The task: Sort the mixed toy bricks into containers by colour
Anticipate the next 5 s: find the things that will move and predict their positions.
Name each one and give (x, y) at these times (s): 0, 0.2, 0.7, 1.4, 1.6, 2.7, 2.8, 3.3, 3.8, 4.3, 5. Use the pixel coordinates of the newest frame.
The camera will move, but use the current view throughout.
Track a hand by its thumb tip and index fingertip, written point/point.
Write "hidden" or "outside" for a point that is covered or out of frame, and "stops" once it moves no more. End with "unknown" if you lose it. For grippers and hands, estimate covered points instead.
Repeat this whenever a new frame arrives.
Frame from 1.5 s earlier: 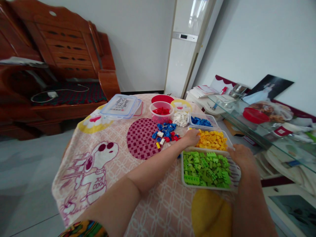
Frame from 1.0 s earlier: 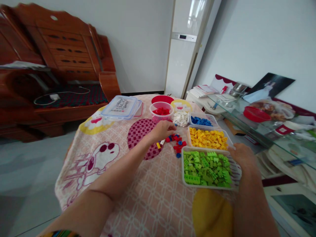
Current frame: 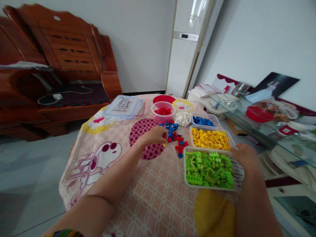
clear tub of green bricks: (213, 169) (213, 169) (213, 169) (213, 169) (214, 169) (219, 170) stops
small yellow brick: (164, 145) (178, 140) hidden hidden hidden hidden hidden hidden hidden hidden hidden
left hand: (165, 141)/(166, 142) (177, 138)/(178, 137) (197, 147)/(200, 144) (201, 154)/(202, 147) (192, 146)/(195, 142) (182, 144)/(181, 145) (179, 141)/(178, 143) (166, 129)/(166, 131) (153, 126)/(157, 124) stops

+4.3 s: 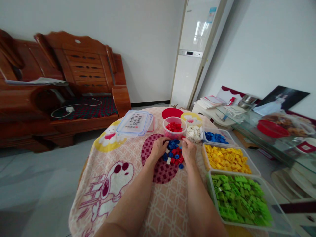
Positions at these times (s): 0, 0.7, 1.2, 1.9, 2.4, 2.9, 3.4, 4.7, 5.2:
left hand: (167, 142)/(171, 140) (166, 142)/(170, 139) (166, 142)/(170, 140) (164, 141)/(168, 139) (172, 146)/(174, 144) (171, 135)/(170, 131) (171, 140)/(173, 139) (169, 152)/(172, 149) (166, 153)/(170, 149)

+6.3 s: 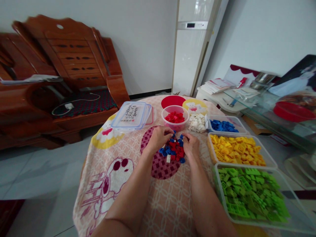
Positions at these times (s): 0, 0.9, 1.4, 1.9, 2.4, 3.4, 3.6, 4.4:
left hand: (171, 135)/(175, 135) (172, 130)/(170, 128) (171, 127)/(170, 122) (177, 144)/(179, 144) (175, 132)/(174, 130) (173, 136)/(175, 137) (173, 144)/(177, 144) (171, 134)/(174, 132)
right hand: (184, 137)/(179, 135) (184, 137)/(179, 135) (184, 137)/(179, 135) (184, 137)/(179, 135) (184, 137)/(179, 135) (184, 138)/(179, 134) (184, 137)/(179, 134) (189, 135)/(185, 131)

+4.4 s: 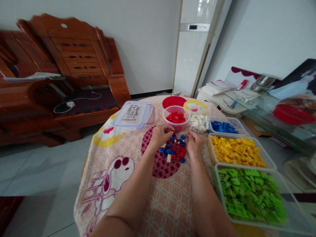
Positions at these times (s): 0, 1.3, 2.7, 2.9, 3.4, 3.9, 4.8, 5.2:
left hand: (172, 134)/(174, 132) (162, 126)/(163, 124) stops
right hand: (190, 135)/(185, 131) (186, 140)/(183, 141) (199, 125)/(201, 120) (198, 125)/(199, 119) (179, 140)/(177, 142) (176, 143)/(176, 145) (189, 128)/(187, 127) (175, 138)/(174, 139)

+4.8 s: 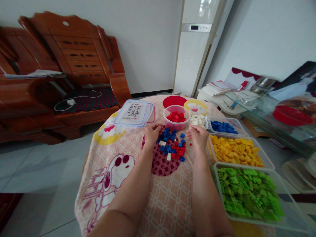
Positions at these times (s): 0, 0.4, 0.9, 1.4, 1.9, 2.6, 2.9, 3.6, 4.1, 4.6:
white rectangular brick: (162, 143) (162, 143) (162, 143) (162, 143) (162, 143) (162, 143) (162, 143) (164, 139) (197, 123) hidden
right hand: (189, 127)/(187, 126) (175, 137)/(174, 138) (176, 138)/(175, 140) (196, 126)/(197, 125) (202, 125)/(205, 123) (196, 123)/(195, 122) (167, 139)/(165, 141) (165, 141)/(166, 141) (196, 124)/(198, 126) (184, 129)/(184, 130)

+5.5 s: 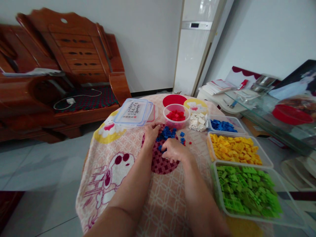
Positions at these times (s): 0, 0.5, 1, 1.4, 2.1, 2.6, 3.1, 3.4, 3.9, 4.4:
white rectangular brick: (169, 155) (169, 155) (171, 149) (173, 143) hidden hidden hidden hidden hidden hidden
left hand: (161, 126)/(163, 124) (160, 126)/(162, 124) (159, 126)/(161, 123) (161, 129)/(165, 126) (164, 130)/(167, 128) (167, 131)/(170, 133) (165, 130)/(168, 131) (164, 127)/(167, 127) (178, 129)/(178, 128) (180, 131)/(179, 129)
right hand: (166, 156)/(166, 158) (176, 139)/(173, 141) unknown

